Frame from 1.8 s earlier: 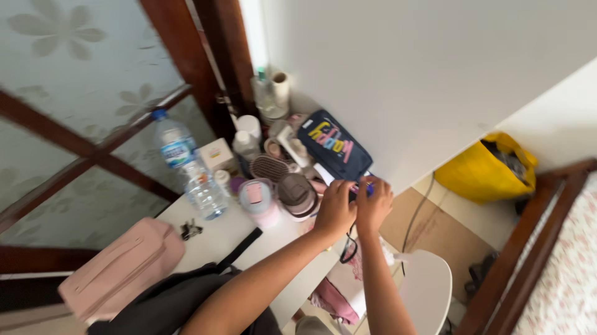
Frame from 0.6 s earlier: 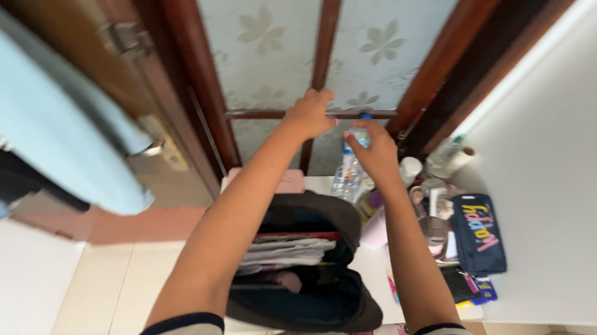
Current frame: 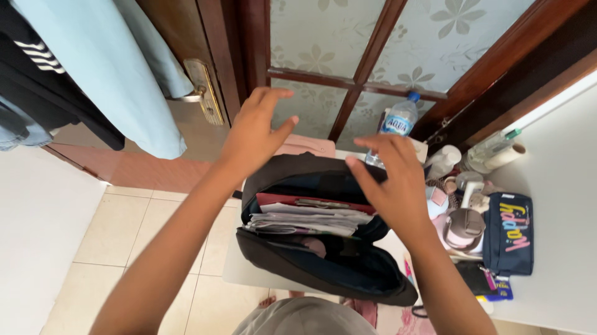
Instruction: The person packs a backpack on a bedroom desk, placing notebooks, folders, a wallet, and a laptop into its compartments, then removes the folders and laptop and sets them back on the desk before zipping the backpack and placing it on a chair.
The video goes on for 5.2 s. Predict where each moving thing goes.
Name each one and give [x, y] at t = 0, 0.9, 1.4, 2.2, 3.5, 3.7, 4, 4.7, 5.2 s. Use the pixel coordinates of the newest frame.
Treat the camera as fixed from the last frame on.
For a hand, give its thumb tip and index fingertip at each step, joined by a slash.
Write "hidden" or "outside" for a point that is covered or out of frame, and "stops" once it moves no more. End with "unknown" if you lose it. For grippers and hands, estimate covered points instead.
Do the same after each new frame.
dark gray backpack: [317, 230] [330, 257] [330, 266] [330, 262] [331, 253] [331, 254] [333, 258] [334, 254] [333, 253]
left hand: [292, 123]/[287, 98] [312, 286]/[313, 266] [328, 262]/[335, 250] [323, 280]/[328, 249] [320, 249]/[317, 228] [323, 245]/[317, 223] [324, 252]/[321, 232] [308, 245]/[305, 223] [307, 253]/[308, 240]
right hand: [352, 163]/[361, 145] [358, 237]/[348, 224] [355, 245]/[361, 243] [343, 257]/[330, 241] [319, 271]/[308, 254] [321, 273]/[310, 256] [317, 274]/[302, 256] [314, 273]/[305, 252] [353, 293]/[341, 290]

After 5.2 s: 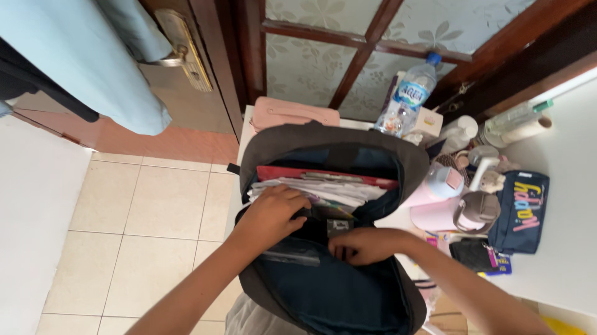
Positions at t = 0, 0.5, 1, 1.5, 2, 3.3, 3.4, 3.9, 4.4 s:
dark gray backpack: [331, 223] [327, 228] [329, 228] [327, 224] [327, 216] [339, 200] stops
blue pen: hidden hidden hidden [355, 231] [379, 195] [442, 256] [443, 261] [434, 264] outside
white desk drawer: hidden hidden hidden hidden hidden hidden hidden [348, 263] [346, 286]
left hand: [303, 223]/[305, 209] [290, 280]/[291, 267] [288, 232]/[297, 223] [307, 254]/[294, 253] [339, 236]/[325, 233] [405, 261]/[407, 243] [407, 265]/[410, 249] [396, 272]/[398, 256] outside/[366, 332]
right hand: [349, 263]/[337, 260] [315, 248]/[310, 238] [314, 254]/[315, 246] [357, 242]/[344, 230] [394, 194]/[387, 189] [398, 277]/[388, 268] [380, 275]/[365, 264] [385, 265]/[354, 247] [384, 276]/[358, 256]

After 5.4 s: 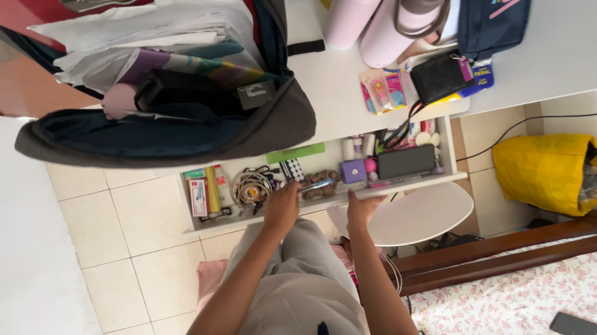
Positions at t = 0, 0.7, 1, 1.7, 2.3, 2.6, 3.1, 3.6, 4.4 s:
dark gray backpack: [168, 79] [168, 79] [168, 79] [168, 79] [168, 79] [166, 64] [231, 110] [249, 121] [259, 142]
blue pen: [314, 185] [317, 198] [320, 198] [329, 198] [323, 198] stops
white desk drawer: [317, 179] [338, 189] stops
brown scrunchie: [322, 181] [320, 180] [317, 188] [328, 167] stops
left hand: [299, 195]/[299, 191] [306, 204]/[307, 201] [291, 188]/[290, 189] [310, 190]/[306, 186] [268, 223]/[277, 206] outside/[17, 109] [216, 161]/[212, 145] [228, 170]/[211, 162] [253, 192]/[254, 181]
right hand: [349, 187]/[391, 190] [333, 207]/[329, 192] [321, 205]/[326, 185] [351, 186]/[350, 174] [338, 76]/[340, 61] [239, 142]/[219, 135] [242, 146]/[235, 105] [243, 141]/[246, 137] [292, 148]/[263, 103]

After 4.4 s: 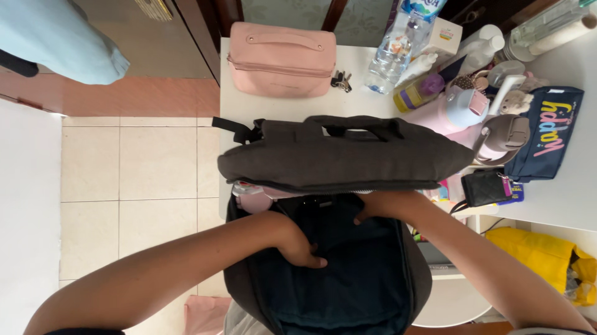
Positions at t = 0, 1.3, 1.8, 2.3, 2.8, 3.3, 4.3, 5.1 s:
dark gray backpack: [336, 219] [324, 162] [305, 152] stops
small clear bottle with black and gold cap: hidden [343, 190] [474, 141] outside [563, 176] [499, 233] [420, 244] [398, 222]
left hand: [323, 263]/[311, 245] [308, 203]/[312, 203] [454, 170]/[430, 120] [567, 181]/outside [534, 194]/[544, 160] [488, 251]/[497, 227] [359, 274]/[362, 278] [371, 233]/[380, 219]
right hand: [359, 226]/[337, 181] [354, 201]/[347, 176] [474, 159]/[519, 95] outside [589, 190]/outside [512, 240]/[526, 221] [414, 242]/[422, 238] [397, 214]/[401, 213]

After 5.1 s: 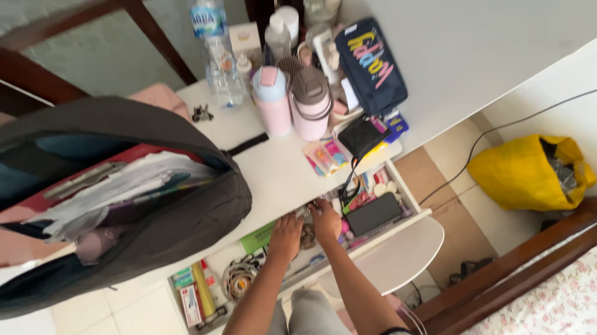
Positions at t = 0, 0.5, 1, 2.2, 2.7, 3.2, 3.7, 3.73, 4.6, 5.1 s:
dark gray backpack: [117, 200] [117, 200] [117, 200] [176, 217] [203, 210] [213, 203] [207, 196] [202, 196] [90, 228] [90, 228]
left hand: [298, 229]/[301, 212] [297, 231]/[304, 207] [283, 256]/[281, 228] [166, 283]/[168, 218] [165, 276]/[166, 206] [181, 257]/[177, 197] [179, 237]/[177, 196] [173, 232]/[176, 197] outside outside
right hand: [306, 200]/[315, 196] [326, 228]/[333, 216] [314, 246]/[318, 226] [214, 243]/[185, 207] [213, 235]/[194, 208] [215, 237]/[213, 225] [216, 229]/[205, 216] [214, 228]/[199, 211] [8, 65]/[41, 68] outside

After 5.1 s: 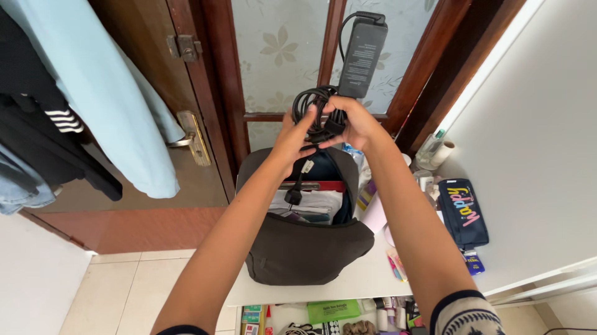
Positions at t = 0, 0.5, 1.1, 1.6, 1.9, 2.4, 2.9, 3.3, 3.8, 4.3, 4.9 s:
black laptop charger with coiled cable: [345, 84] [391, 69] [475, 83] [525, 146] [517, 191] [442, 267] [327, 326] outside outside outside [311, 326]
white desk drawer: [331, 318] [331, 318] [331, 318] [331, 318] [331, 318] [331, 318] [331, 318] [331, 318] [331, 318] [331, 318] [353, 311]
left hand: [314, 107]/[301, 108] [329, 101]/[317, 108] [397, 114]/[412, 119] [502, 148]/[444, 134] [549, 219]/[469, 174] [472, 296]/[465, 269] [308, 328]/[299, 304] outside/[284, 325] outside/[284, 327] outside/[295, 323] outside/[282, 319]
right hand: [328, 105]/[317, 108] [365, 90]/[358, 84] [461, 101]/[468, 90] [506, 177]/[524, 200] [496, 239]/[509, 237] [447, 315]/[464, 243] outside/[334, 309] outside/[302, 325] outside/[312, 323] outside outside/[357, 321]

